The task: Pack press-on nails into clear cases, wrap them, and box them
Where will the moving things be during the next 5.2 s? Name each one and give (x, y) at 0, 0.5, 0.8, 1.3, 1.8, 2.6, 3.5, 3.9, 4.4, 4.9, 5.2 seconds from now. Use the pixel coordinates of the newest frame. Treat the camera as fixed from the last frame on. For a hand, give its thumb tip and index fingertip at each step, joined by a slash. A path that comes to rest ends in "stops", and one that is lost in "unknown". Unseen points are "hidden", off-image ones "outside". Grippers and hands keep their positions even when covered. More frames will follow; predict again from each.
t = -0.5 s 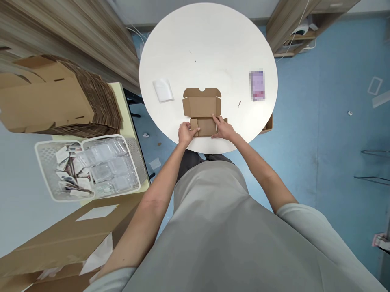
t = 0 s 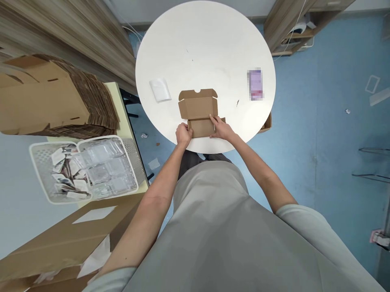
small brown cardboard mailer box: (199, 114) (200, 117) (202, 117) (201, 118) (203, 120) (204, 122) (206, 115) stops
white wrapped nail case: (160, 90) (160, 90) (160, 90) (160, 90) (160, 90) (160, 90) (160, 90) (160, 90) (160, 90) (165, 86) (160, 104)
left hand: (189, 130)/(189, 128) (189, 131)/(190, 129) (189, 131)/(190, 128) (190, 131)/(191, 128) (193, 132)/(193, 129) (194, 134)/(194, 130) (193, 127)/(195, 124) (195, 125)/(195, 124) (163, 93)/(152, 97) (170, 93)/(160, 88) (168, 108)/(156, 105)
right hand: (209, 138)/(208, 114) (214, 130)/(216, 116) (223, 124)/(227, 124) (221, 129)/(220, 128) (213, 132)/(214, 132) (217, 131)/(218, 134) (220, 125)/(220, 128) (218, 123)/(220, 127) (228, 125)/(232, 134) (235, 130)/(237, 139) (228, 120)/(229, 127)

